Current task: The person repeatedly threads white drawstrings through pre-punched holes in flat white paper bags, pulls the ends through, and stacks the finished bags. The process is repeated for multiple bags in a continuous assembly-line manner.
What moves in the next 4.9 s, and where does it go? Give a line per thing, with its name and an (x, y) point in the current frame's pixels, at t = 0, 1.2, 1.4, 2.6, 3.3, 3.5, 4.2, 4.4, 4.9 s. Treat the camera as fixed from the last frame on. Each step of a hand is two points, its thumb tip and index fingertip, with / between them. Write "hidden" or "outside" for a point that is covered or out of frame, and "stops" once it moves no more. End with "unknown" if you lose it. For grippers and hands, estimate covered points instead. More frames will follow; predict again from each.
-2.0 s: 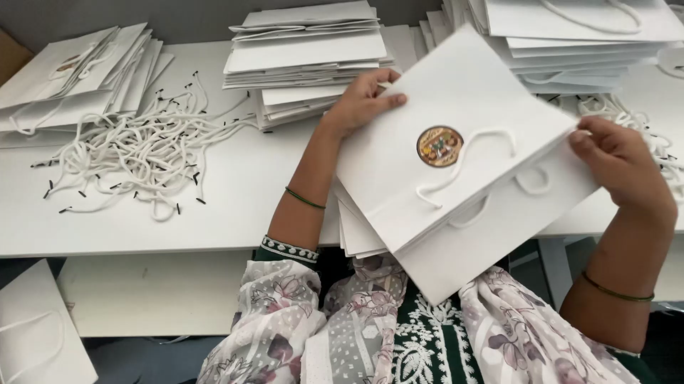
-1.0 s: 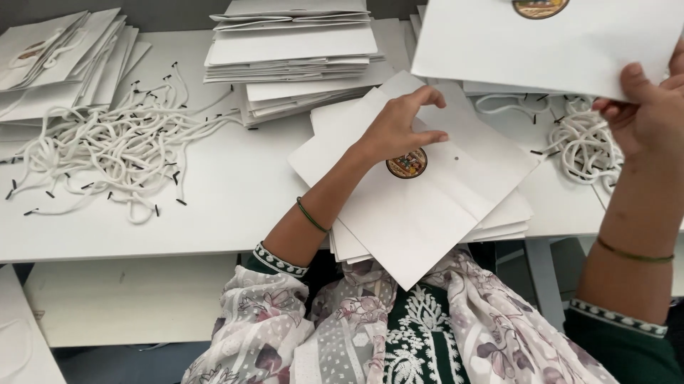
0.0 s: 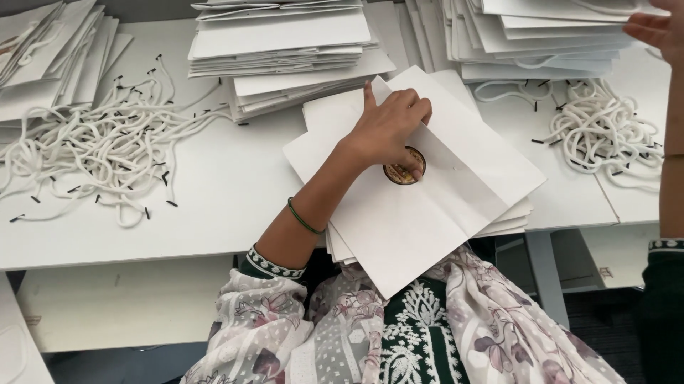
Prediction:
white paper bag with round logo: (411, 190) (433, 194) (438, 195) (436, 222) (459, 218) (456, 221) stops
white drawstring with black tips: hidden (601, 15) (604, 48) (501, 179) (447, 105) (611, 45) (490, 103) (491, 106) (491, 109)
left hand: (416, 183)/(425, 126) (413, 159)/(377, 141) (402, 173)/(369, 129) (408, 210)/(376, 151) (403, 208)/(391, 188) (401, 208)/(392, 187) (396, 201)/(392, 192) (383, 197)/(388, 190) (379, 198)/(387, 190)
right hand: (653, 3)/outside (626, 47)/(631, 48) (611, 40)/(608, 44) (426, 227)/(430, 218) (500, 39)/(487, 41) outside/(504, 6) (392, 155)/(384, 159) (389, 163)/(381, 168) (391, 172)/(383, 171)

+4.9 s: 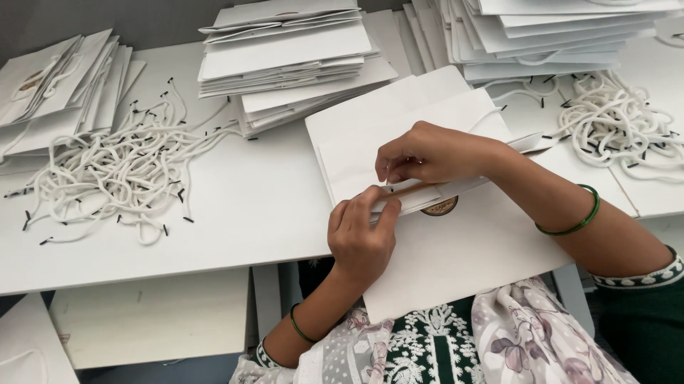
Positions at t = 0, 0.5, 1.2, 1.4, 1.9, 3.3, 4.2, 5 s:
white paper bag with round logo: (462, 229) (462, 231) (460, 230) (459, 229) (460, 231) (463, 231) (462, 232) (461, 246)
white drawstring with black tips: (488, 115) (491, 119) (493, 123) (496, 132) (497, 138) (435, 128) (435, 121) (436, 132)
left hand: (385, 206)/(392, 198) (385, 206)/(392, 197) (387, 202)/(395, 193) (388, 201)/(396, 192) (394, 199)/(397, 191) (396, 207)/(400, 197) (415, 219)/(451, 184) (430, 231)/(454, 203)
right hand: (396, 180)/(388, 179) (404, 183)/(396, 175) (397, 187)/(391, 181) (401, 187)/(396, 181) (405, 191)/(402, 190) (442, 100)/(454, 125) (464, 126)/(464, 100) (485, 147)/(478, 142)

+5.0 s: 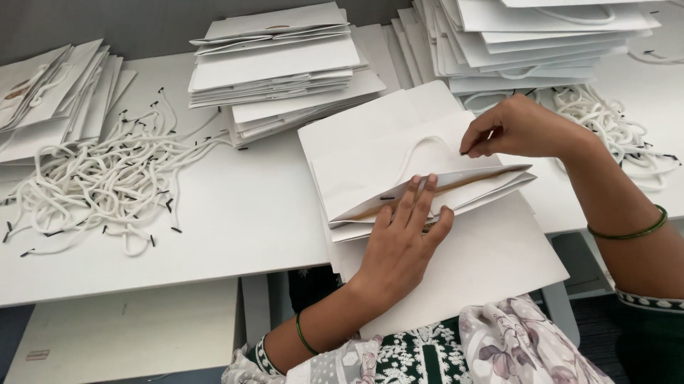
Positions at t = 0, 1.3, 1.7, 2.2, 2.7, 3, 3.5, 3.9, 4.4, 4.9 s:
white paper bag with round logo: (451, 251) (453, 248) (453, 246) (453, 246) (453, 244) (450, 239) (447, 246) (439, 243) stops
white drawstring with black tips: (425, 140) (422, 151) (420, 150) (426, 163) (487, 159) (477, 156) (457, 150) stops
white drawstring with black tips: hidden hidden hidden hidden hidden hidden hidden (595, 124) (624, 75) (560, 102)
left hand: (421, 236)/(444, 209) (417, 238)/(445, 207) (418, 236)/(444, 206) (418, 234)/(443, 206) (419, 233)/(443, 206) (406, 223)/(440, 181) (407, 233)/(408, 208) (389, 223)/(381, 197) (390, 222)/(377, 179) (396, 218)/(381, 170)
right hand: (473, 154)/(466, 150) (472, 176)/(468, 163) (464, 184)/(457, 177) (472, 169)/(453, 150) (499, 144)/(507, 127) (493, 149)/(506, 130) (464, 205)/(457, 202) (591, 128)/(592, 119) (643, 66)/(648, 60) (620, 81)/(631, 68)

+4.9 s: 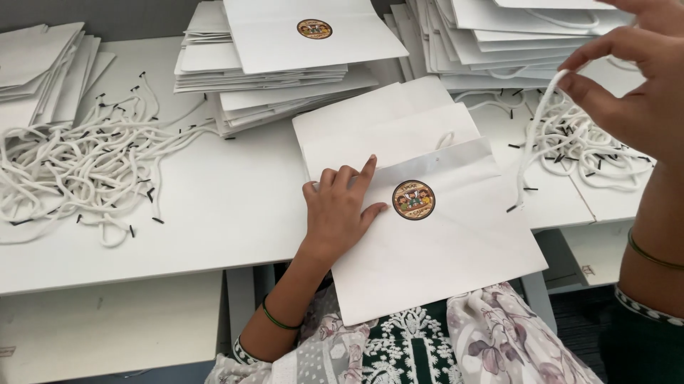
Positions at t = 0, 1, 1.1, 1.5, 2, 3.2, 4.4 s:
white drawstring with black tips: (547, 96) (448, 194) (445, 197) (474, 195) (468, 204) (491, 208) (491, 210)
left hand: (385, 208)/(372, 159) (388, 211)/(374, 161) (387, 210)/(374, 162) (389, 206)/(362, 160) (388, 208)/(358, 173) (389, 210)/(366, 175) (375, 181)/(376, 177)
right hand: (604, 76)/(614, 65) (480, 207)/(484, 183) (459, 225)/(454, 205) (411, 262)/(416, 252) (413, 252)/(408, 246) (381, 180)/(386, 169) (379, 191)/(390, 182)

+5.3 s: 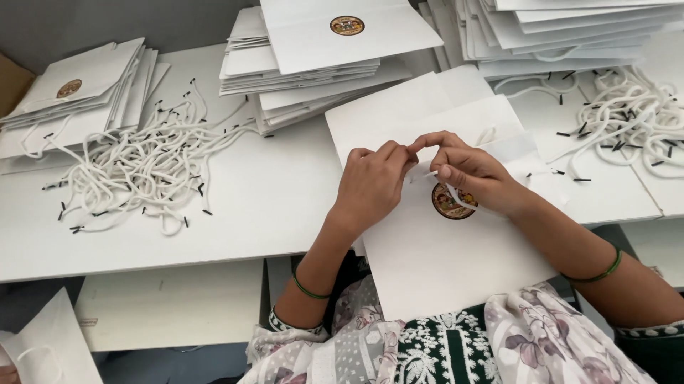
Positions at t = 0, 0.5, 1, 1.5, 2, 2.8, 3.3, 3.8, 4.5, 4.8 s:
white drawstring with black tips: (465, 203) (536, 193) (500, 203) (486, 217) (478, 227) (470, 223) (471, 225) (482, 229) (484, 235) (483, 235)
left hand: (408, 167)/(408, 166) (423, 218)/(423, 215) (439, 231)/(428, 196) (439, 243)/(428, 173) (437, 243)/(430, 174) (435, 242)/(437, 192) (434, 244)/(437, 192) (436, 242)/(441, 207) (435, 240)/(437, 197) (436, 238)/(440, 187)
right hand: (444, 170)/(443, 187) (681, 146)/(666, 169) (552, 152)/(539, 123) (505, 174)/(505, 161) (488, 173)/(489, 164) (481, 173)/(495, 165) (480, 183)/(478, 156) (487, 173)/(491, 161) (509, 200)/(508, 184) (495, 193)/(498, 188)

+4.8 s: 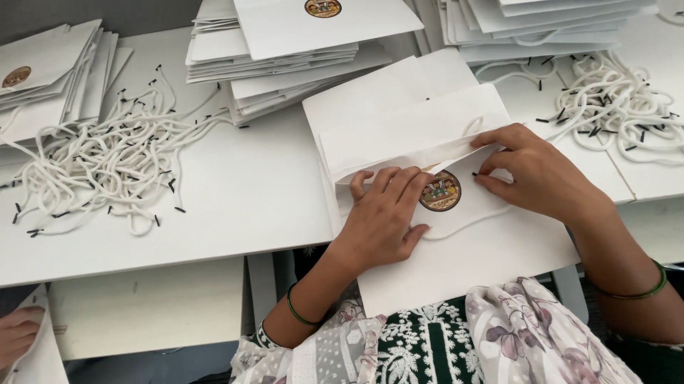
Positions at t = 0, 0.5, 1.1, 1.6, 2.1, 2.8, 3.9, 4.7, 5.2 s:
white paper bag with round logo: (456, 222) (458, 222) (456, 221) (458, 222) (456, 221) (454, 223) (491, 93) (439, 4) (507, 8)
white drawstring with black tips: (470, 223) (456, 217) (450, 205) (454, 206) (452, 205) (443, 213) (472, 87) stops
left hand: (423, 228)/(427, 176) (464, 163)/(466, 147) (456, 149)/(464, 141) (454, 152)/(464, 140) (473, 135)/(475, 135) (454, 128)/(453, 131) (418, 68)/(396, 65) (384, 26)/(383, 22) (435, 24)/(426, 16)
right hand: (482, 181)/(485, 175) (488, 161)/(493, 153) (482, 154)/(482, 146) (469, 154)/(477, 146) (472, 147)/(489, 144) (482, 150)/(486, 154) (562, 120)/(543, 104) (503, 140)/(491, 108) (539, 93)/(557, 71)

